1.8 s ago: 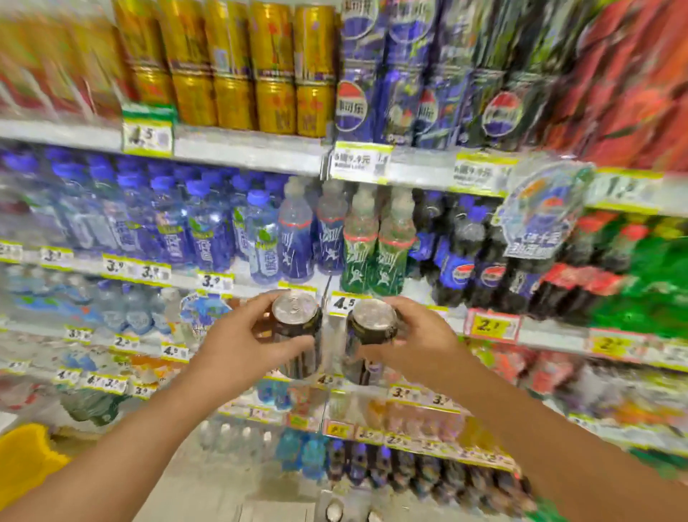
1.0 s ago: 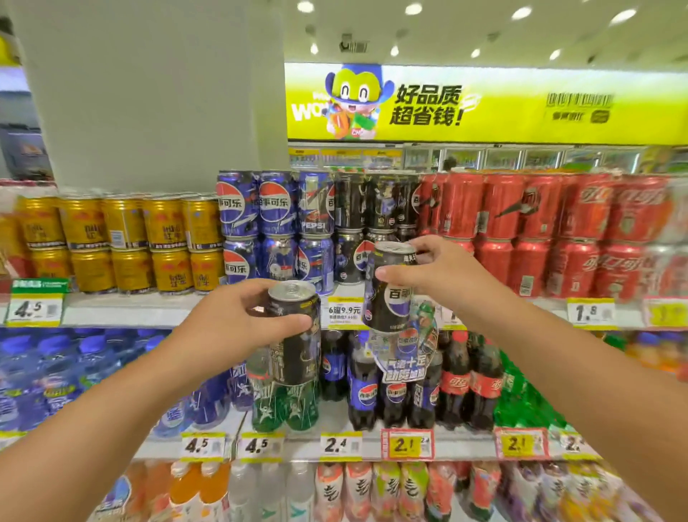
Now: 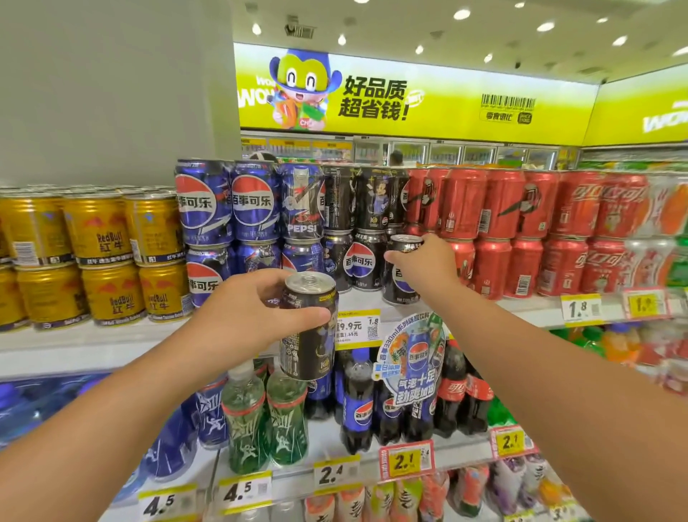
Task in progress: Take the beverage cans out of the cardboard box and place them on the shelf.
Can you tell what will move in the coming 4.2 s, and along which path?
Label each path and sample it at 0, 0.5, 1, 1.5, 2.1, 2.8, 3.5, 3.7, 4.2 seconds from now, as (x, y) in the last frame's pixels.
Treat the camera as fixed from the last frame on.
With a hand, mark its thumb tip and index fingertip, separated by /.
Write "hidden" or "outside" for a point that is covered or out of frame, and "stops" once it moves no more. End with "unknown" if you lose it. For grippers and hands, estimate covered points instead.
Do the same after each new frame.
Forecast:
black Pepsi can: (402, 269) (403, 270) (402, 261) (401, 256) (401, 255) (401, 260) stops
black Pepsi can: (310, 325) (319, 330) (299, 333) (294, 337) (317, 325) (388, 307) (412, 207) (411, 196) (408, 198)
left hand: (329, 311)/(320, 285) (338, 316)/(330, 293) (318, 320)/(310, 294) (310, 327)/(305, 300) (336, 313)/(327, 287) (414, 289)/(398, 263) (369, 341)/(348, 284) (359, 342)/(344, 283) (346, 351)/(338, 284)
right hand: (387, 250)/(414, 246) (398, 276)/(422, 292) (398, 275)/(409, 280) (394, 271)/(402, 282) (382, 265)/(406, 278) (385, 318)/(381, 279) (394, 201)/(410, 204) (393, 183)/(421, 183) (393, 194)/(426, 184)

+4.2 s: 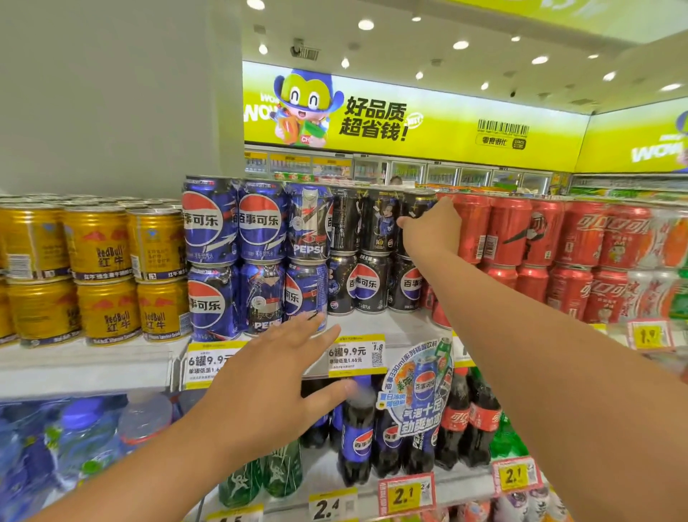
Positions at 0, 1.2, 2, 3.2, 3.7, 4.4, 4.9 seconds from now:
left hand: (356, 382)/(346, 309) (355, 383)/(347, 317) (348, 367)/(339, 307) (373, 367)/(357, 309) (398, 380)/(370, 323) (352, 508)/(312, 407) outside
right hand: (400, 217)/(434, 208) (406, 235)/(432, 200) (392, 232)/(428, 210) (447, 277)/(438, 255) (443, 299)/(429, 273) (378, 474)/(354, 400) outside

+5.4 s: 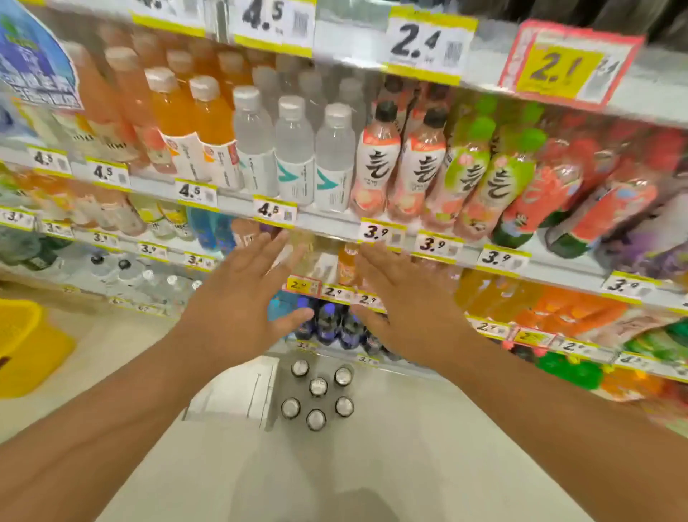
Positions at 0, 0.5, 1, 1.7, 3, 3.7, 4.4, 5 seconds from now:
left hand: (310, 308)/(299, 248) (313, 400)/(309, 362) (313, 418)/(307, 388) (304, 415)/(286, 398) unknown
right hand: (355, 302)/(360, 253) (330, 394)/(334, 363) (334, 413)/(339, 386) (336, 417)/(345, 395) unknown

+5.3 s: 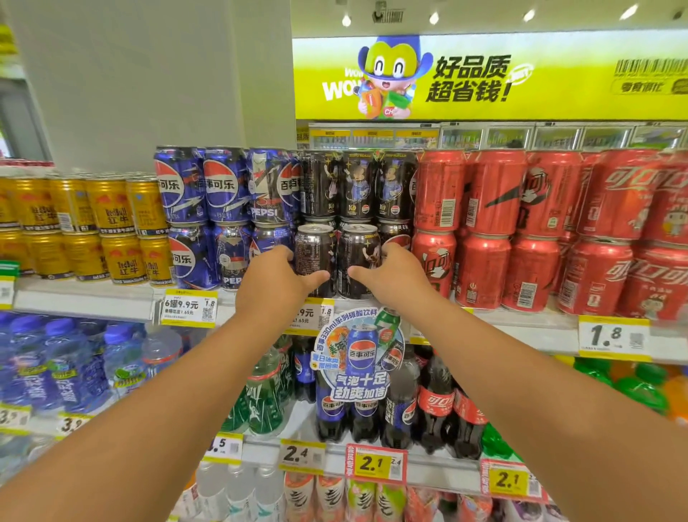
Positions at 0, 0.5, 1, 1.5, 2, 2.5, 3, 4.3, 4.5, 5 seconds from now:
left hand: (330, 266)/(288, 253) (324, 266)/(287, 267) (297, 339)/(271, 295) outside/(176, 465) outside outside outside outside outside outside
right hand: (348, 266)/(369, 261) (342, 267)/(363, 265) (306, 373)/(313, 310) outside/(248, 479) outside outside outside outside outside outside

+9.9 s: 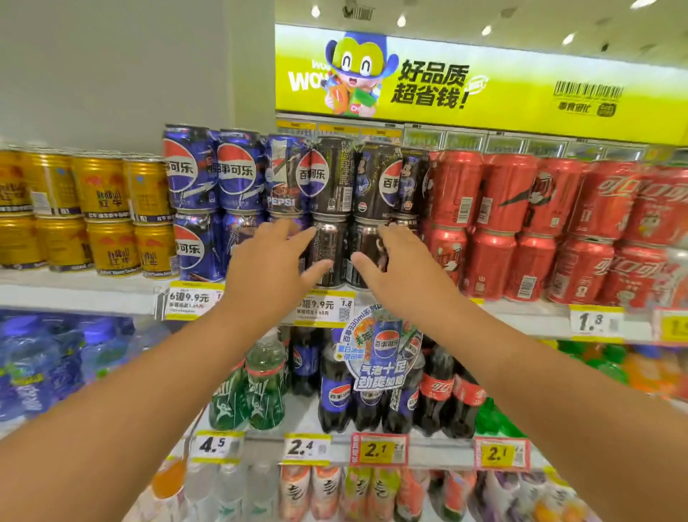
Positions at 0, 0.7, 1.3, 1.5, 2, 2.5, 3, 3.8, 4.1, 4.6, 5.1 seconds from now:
left hand: (328, 262)/(307, 231) (316, 476)/(291, 411) outside outside outside outside outside outside outside outside outside/(293, 488)
right hand: (353, 254)/(374, 232) (357, 494)/(340, 420) outside outside outside outside outside outside outside outside outside/(395, 475)

